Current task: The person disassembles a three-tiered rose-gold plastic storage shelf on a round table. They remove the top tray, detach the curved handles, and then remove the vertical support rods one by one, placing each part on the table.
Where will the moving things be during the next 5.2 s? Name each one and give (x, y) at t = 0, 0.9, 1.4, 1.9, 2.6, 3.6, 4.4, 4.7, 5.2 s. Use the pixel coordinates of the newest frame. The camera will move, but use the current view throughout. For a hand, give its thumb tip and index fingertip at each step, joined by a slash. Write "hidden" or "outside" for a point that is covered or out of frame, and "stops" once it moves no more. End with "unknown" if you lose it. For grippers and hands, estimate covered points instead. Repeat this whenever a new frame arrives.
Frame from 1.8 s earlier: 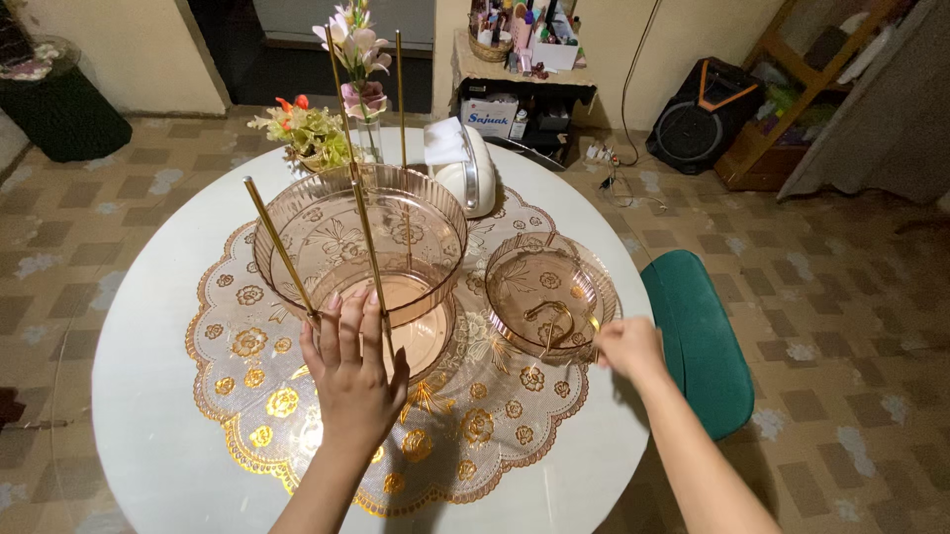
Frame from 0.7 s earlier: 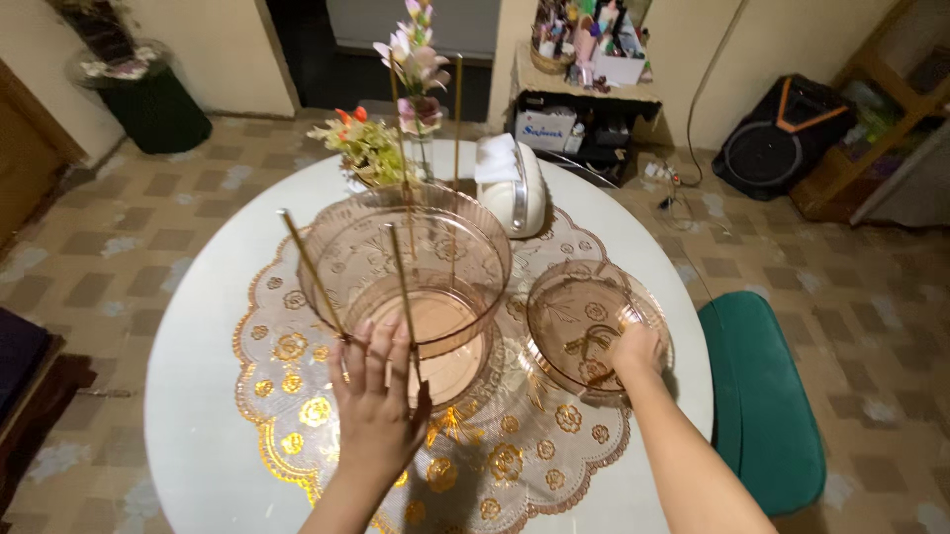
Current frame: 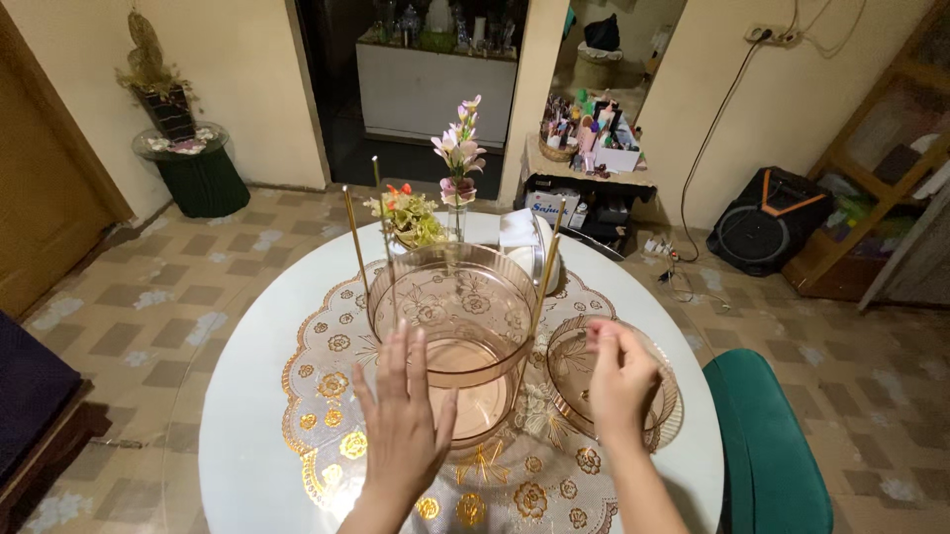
rose-gold tiered plastic shelf: (453, 329) (457, 330) (470, 347) stops
gold support rod: (552, 252) (503, 321) (524, 344) (521, 345) (524, 343) stops
gold support rod: (528, 279) (427, 321) (445, 340) stops
left hand: (457, 393)/(419, 336) (406, 390)/(412, 348) (430, 402)/(432, 384) (417, 387)/(438, 376) (420, 391)/(439, 379) stops
right hand: (607, 327)/(592, 323) (506, 387)/(496, 365) (521, 398)/(513, 384) (512, 388)/(500, 374) (516, 385)/(508, 362) (513, 376)/(510, 369) (506, 379)/(511, 368) (514, 376)/(512, 369) (513, 374)/(507, 358)

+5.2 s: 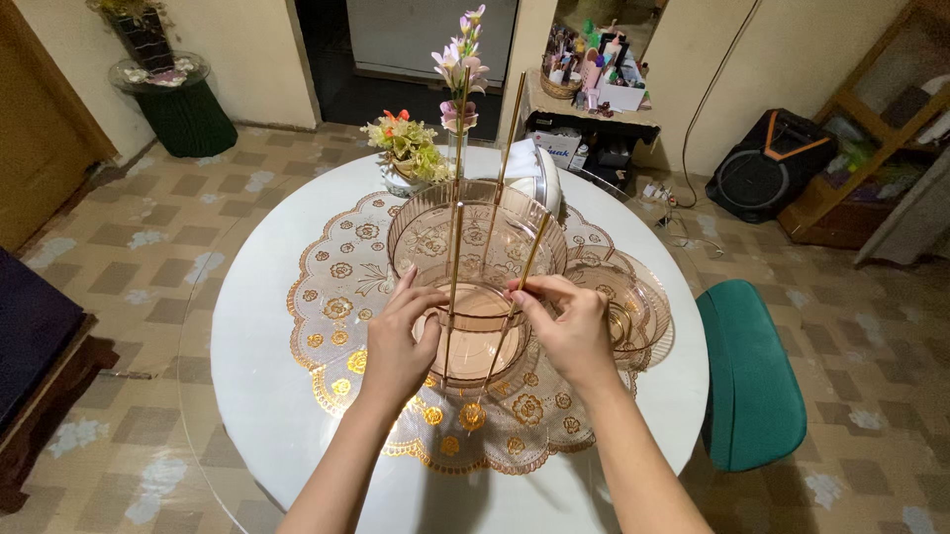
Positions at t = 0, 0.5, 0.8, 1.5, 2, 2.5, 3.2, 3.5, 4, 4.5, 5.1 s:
right hand: (518, 297)/(512, 281) (518, 305)/(511, 289) (510, 300)/(517, 295) (514, 309)/(513, 282) (517, 305)/(515, 281) (514, 299)/(512, 274) (524, 303)/(516, 293) (514, 302)/(516, 291) (512, 301)/(520, 290) (506, 297)/(524, 306) (505, 303)/(509, 291)

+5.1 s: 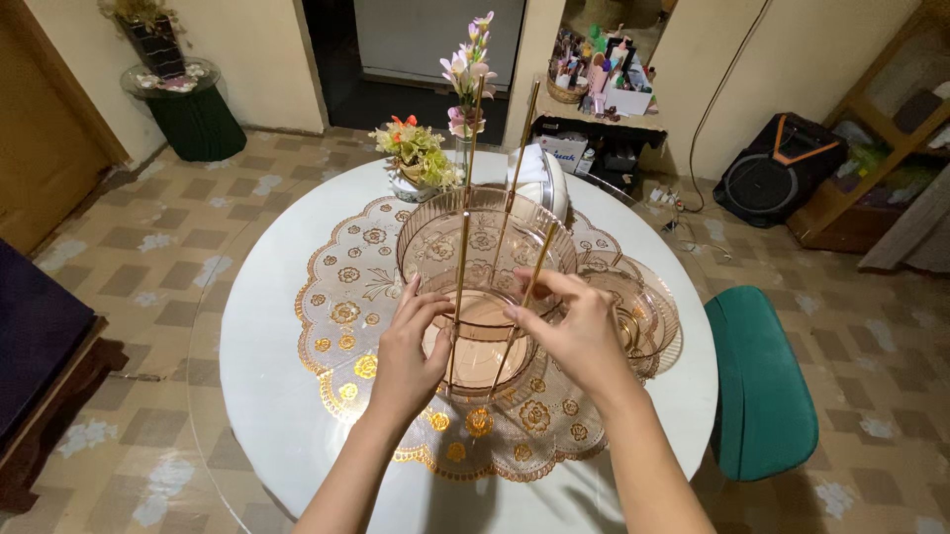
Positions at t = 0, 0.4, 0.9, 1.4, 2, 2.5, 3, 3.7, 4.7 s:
rose-gold tiered plastic shelf: (484, 277) (479, 281) (479, 281) (485, 276) (483, 272) (485, 271) (470, 266) (460, 268) (458, 270)
gold support rod: (537, 266) (583, 230) (598, 262) (640, 313) (577, 301) (572, 303) (586, 312) (584, 317) hidden
gold support rod: (462, 268) (462, 268) (462, 268) (462, 268) (462, 268) (451, 265) (433, 255) (457, 256) (527, 241)
left hand: (445, 330)/(450, 312) (445, 334)/(450, 313) (443, 339)/(449, 311) (442, 338)/(448, 307) (440, 338)/(444, 309) (467, 344)/(438, 310) (449, 328)/(421, 298) (457, 334)/(440, 297) (444, 330)/(438, 290)
right hand: (514, 309)/(518, 296) (544, 268)/(543, 268) (594, 273)/(576, 271) (642, 329)/(638, 319) (583, 319)/(584, 321) (575, 324)/(572, 321) (591, 350)/(586, 355) (584, 320)/(587, 313) (530, 298)/(513, 270)

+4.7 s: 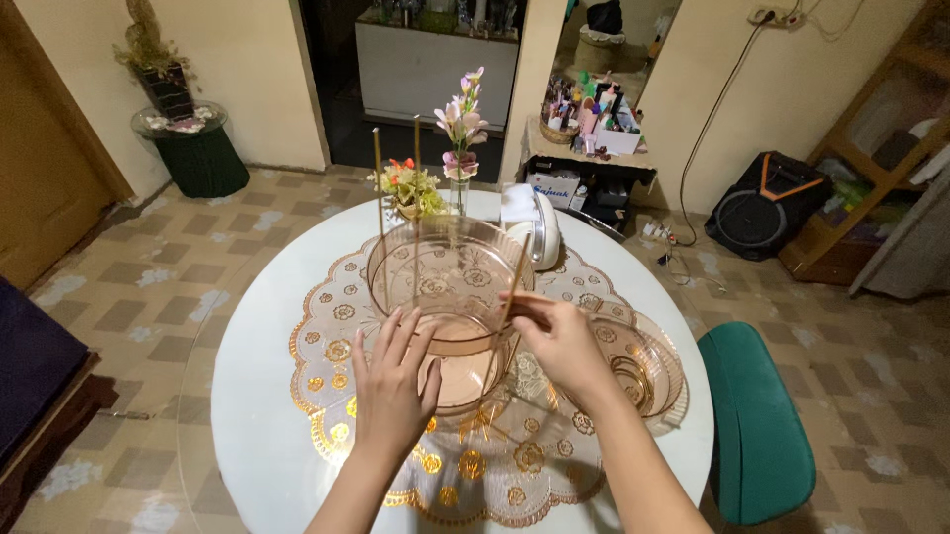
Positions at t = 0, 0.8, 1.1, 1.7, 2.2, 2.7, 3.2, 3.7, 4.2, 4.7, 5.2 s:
gold support rod: (515, 277) (464, 280) (482, 281) (490, 276) stops
right hand: (521, 331)/(504, 304) (464, 323)/(455, 308) (479, 326)/(468, 307) (475, 314)/(482, 311) (474, 310)/(483, 315) (476, 308)/(482, 311) (478, 310)/(482, 310) (479, 312)/(485, 305) (489, 318)/(484, 310) (480, 316)/(473, 305) (478, 318)/(473, 306)

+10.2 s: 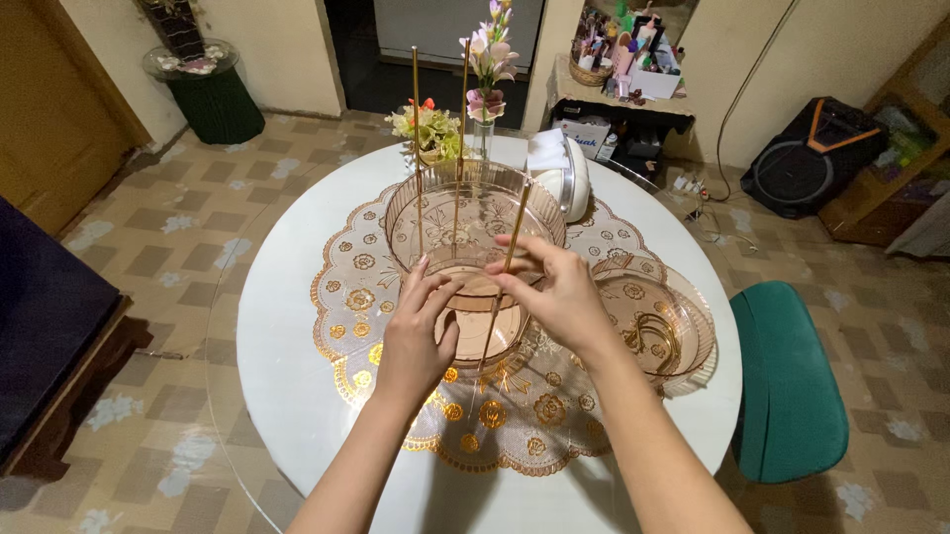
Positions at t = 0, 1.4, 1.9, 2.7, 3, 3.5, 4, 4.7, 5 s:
gold support rod: (517, 227) (513, 222) (513, 224) (516, 224) (515, 228) (537, 208) (591, 248) (636, 328) (629, 326)
right hand: (496, 274)/(499, 260) (494, 268)/(509, 269) (489, 271)/(506, 270) (494, 268)/(515, 274) (497, 279)/(495, 269) (509, 256)/(517, 257) (589, 266)/(573, 268) (631, 339)/(630, 334) (621, 336)/(622, 332)

